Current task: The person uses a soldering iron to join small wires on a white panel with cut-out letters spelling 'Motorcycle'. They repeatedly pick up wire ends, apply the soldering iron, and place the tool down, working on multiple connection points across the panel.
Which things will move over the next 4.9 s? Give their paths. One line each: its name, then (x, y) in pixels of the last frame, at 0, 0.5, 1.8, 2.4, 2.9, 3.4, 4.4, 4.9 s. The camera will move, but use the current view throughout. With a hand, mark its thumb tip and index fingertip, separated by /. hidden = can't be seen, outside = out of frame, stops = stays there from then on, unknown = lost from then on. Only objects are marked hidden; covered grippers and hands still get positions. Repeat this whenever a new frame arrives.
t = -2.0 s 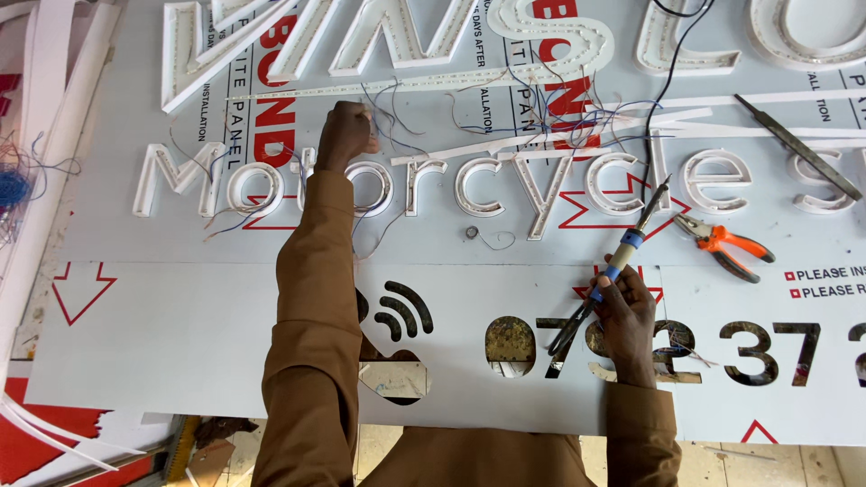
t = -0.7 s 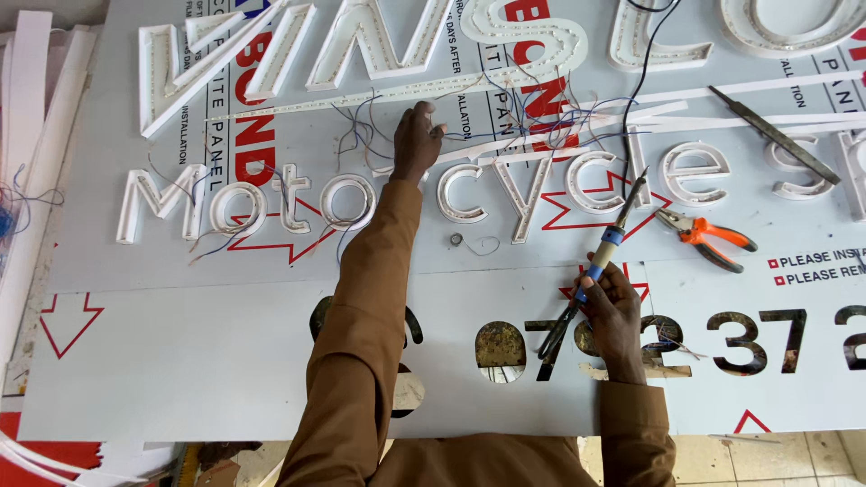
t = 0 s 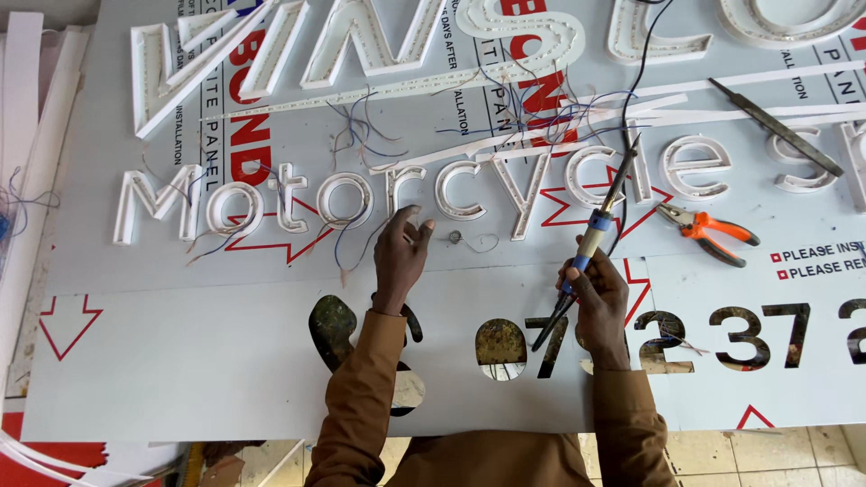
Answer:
blue-handled soldering iron: (597, 229) (582, 225) (598, 219) (600, 219) (598, 219) (578, 227) (592, 217) (584, 270)
short blue wire: hidden hidden (468, 131) (465, 132) (460, 224) (434, 276) (450, 275) (468, 257)
left hand: (429, 222)/(418, 211) (484, 86)/(445, 78) (588, 111)/(590, 88) (461, 135)/(461, 133) (454, 216)/(466, 212) (430, 287)/(443, 275) (463, 266)/(465, 266) (473, 254)/(476, 254)
right hand: (570, 269)/(578, 240) (561, 261)/(575, 237) (574, 255)/(580, 234) (576, 257)/(581, 236) (574, 258)/(584, 232) (571, 267)/(560, 246) (642, 266)/(624, 216) (616, 277)/(605, 269)

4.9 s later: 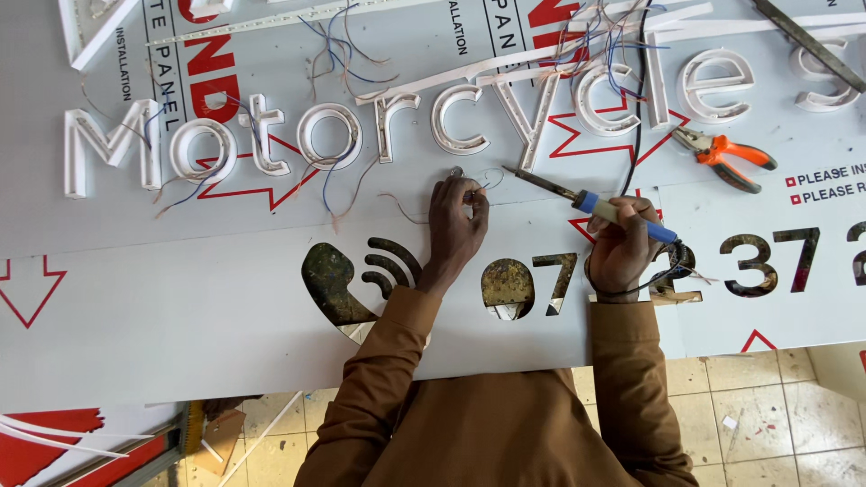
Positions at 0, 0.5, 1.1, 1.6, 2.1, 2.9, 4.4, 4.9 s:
blue-handled soldering iron: (593, 204) (576, 208) (573, 208) (573, 208) (581, 205) (595, 196) (587, 197) (582, 202)
short blue wire: (480, 189) (477, 181) (474, 180) (475, 180) (475, 179) (365, 27) hidden hidden
short brown wire: (401, 207) (401, 207) (401, 207) (401, 207) (401, 207) (401, 207) (413, 160) (468, 179)
left hand: (477, 191)/(480, 190) (476, 188)/(478, 189) (476, 187)/(477, 190) (476, 186)/(477, 189) (472, 183)/(475, 187) outside (420, 151)/(420, 151) (470, 185)/(474, 180)
right hand: (628, 209)/(615, 203) (606, 210)/(598, 204) (605, 209)/(594, 205) (604, 210)/(595, 205) (615, 207)/(603, 201) (629, 203)/(615, 205) (623, 202)/(609, 195) (615, 203)/(604, 200)

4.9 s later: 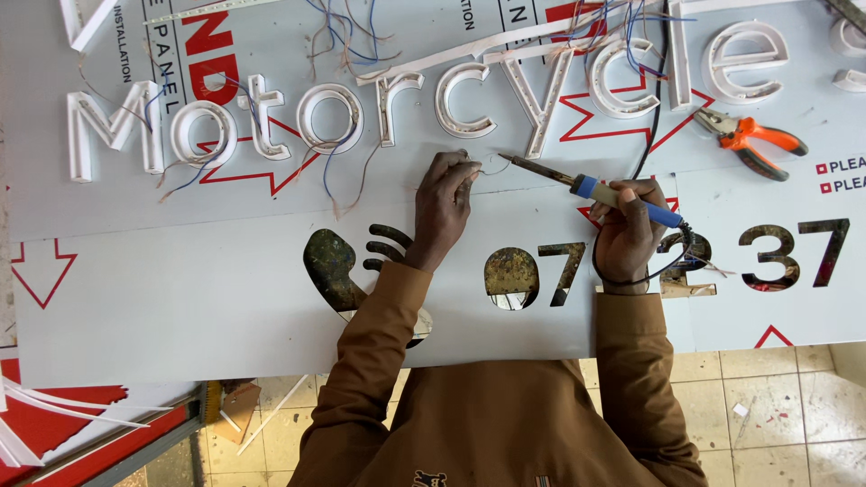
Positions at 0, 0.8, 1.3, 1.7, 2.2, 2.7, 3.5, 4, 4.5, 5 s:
blue-handled soldering iron: (593, 189) (582, 194) (581, 193) (582, 192) (594, 188) (607, 181) (662, 173) (653, 171) (653, 169) (633, 172)
short brown wire: (468, 168) (477, 159) (474, 159) (473, 159) (471, 159) (452, 86) outside hidden hidden hidden
short brown wire: hidden hidden hidden hidden hidden hidden hidden outside (420, 125) (437, 164)
left hand: (475, 171)/(479, 166) (481, 169)/(485, 166) (482, 168)/(482, 166) (481, 167)/(482, 165) (477, 166)/(478, 162) (442, 84)/(444, 78) outside outside (420, 112)/(397, 99) (443, 154)/(444, 145)
right hand: (628, 192)/(617, 187) (618, 194)/(610, 192) (615, 195)/(607, 192) (616, 194)/(608, 193) (634, 192)/(620, 186) (646, 187)/(631, 188) (693, 193)/(678, 184) (692, 193)/(671, 179) (693, 191)/(675, 175) (676, 188)/(658, 177)

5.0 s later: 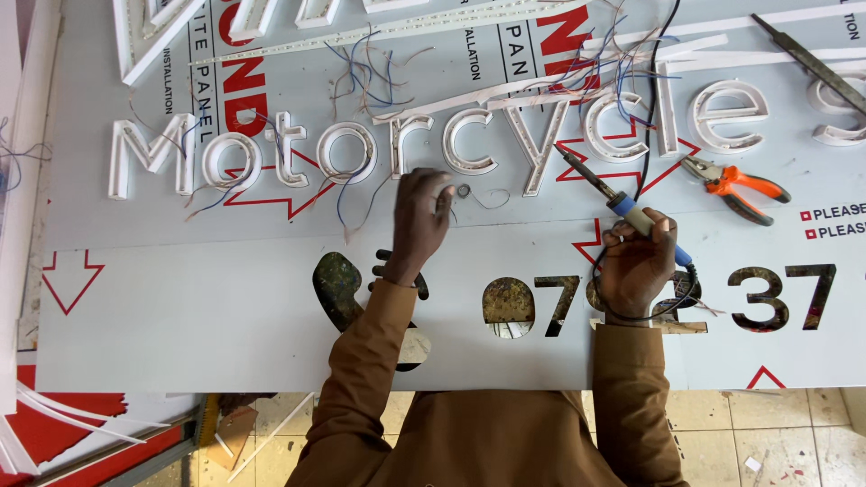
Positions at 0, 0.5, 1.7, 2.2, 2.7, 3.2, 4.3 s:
blue-handled soldering iron: (626, 208) (608, 212) (577, 226) (573, 225) (574, 224) (574, 225) (597, 218)
short brown wire: (442, 193) (448, 211) (473, 199) stops
left hand: (449, 185)/(450, 177) (455, 212)/(459, 210) (480, 201)/(481, 200) stops
right hand: (666, 224)/(650, 214) (648, 226)/(632, 215) (609, 229)/(601, 227) (606, 228)/(598, 226) (608, 227)/(599, 224) (606, 227)/(597, 225) (637, 224)/(621, 218)

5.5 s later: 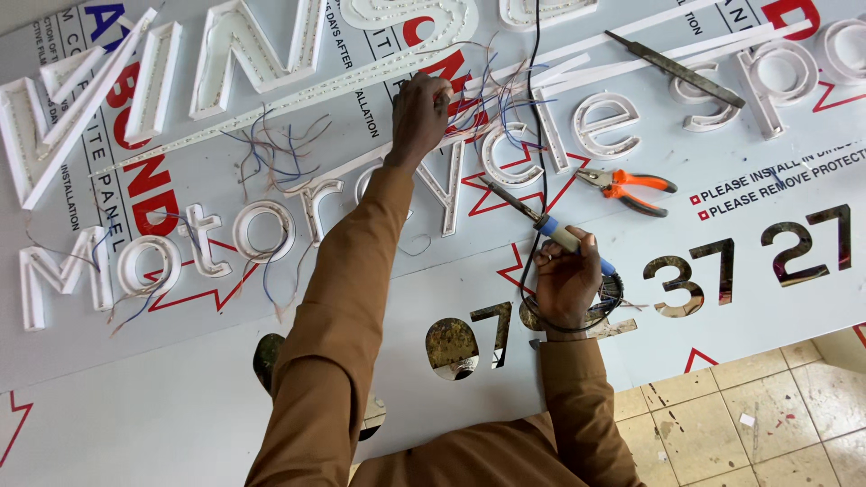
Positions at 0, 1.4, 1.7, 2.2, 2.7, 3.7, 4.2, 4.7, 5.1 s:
blue-handled soldering iron: (553, 230) (520, 233) (515, 239) (510, 249) (491, 253) stops
short blue wire: hidden (376, 249) (396, 242) (405, 244) (402, 245) (399, 250) stops
left hand: (443, 96)/(447, 91) (379, 251)/(384, 245) (398, 241)/(404, 236) (407, 244)/(407, 243) (401, 251)/(403, 249) stops
right hand: (590, 236)/(569, 232) (555, 237)/(540, 231) (548, 240)/(534, 235) (542, 246)/(531, 243) (519, 252)/(512, 248) stops

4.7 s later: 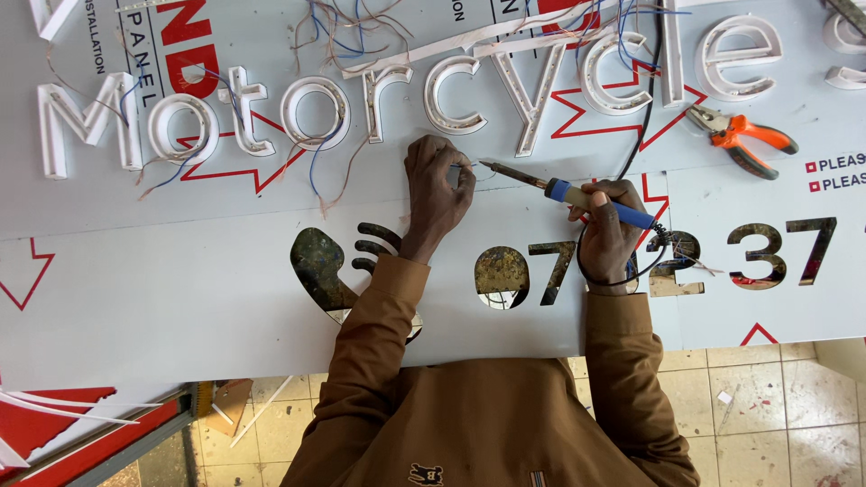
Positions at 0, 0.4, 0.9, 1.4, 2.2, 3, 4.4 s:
blue-handled soldering iron: (564, 192) (567, 191) (590, 183) (587, 183) (595, 184) (586, 187) (552, 175)
short blue wire: (463, 165) (463, 165) (454, 148) (359, 53) hidden hidden hidden
short thin wire: hidden hidden hidden hidden (354, 8) (422, 128) (522, 205)
left hand: (466, 171)/(466, 170) (465, 171)/(466, 169) (454, 153)/(455, 152) (362, 59)/(359, 58) (366, 3)/(353, 8) (424, 129)/(435, 131) (508, 202)/(520, 201)
right hand: (599, 193)/(588, 191) (602, 191)/(590, 189) (631, 188)/(612, 181) (628, 187)/(611, 187) (634, 189)/(618, 191) (628, 190)/(610, 183) (524, 213)/(538, 201)

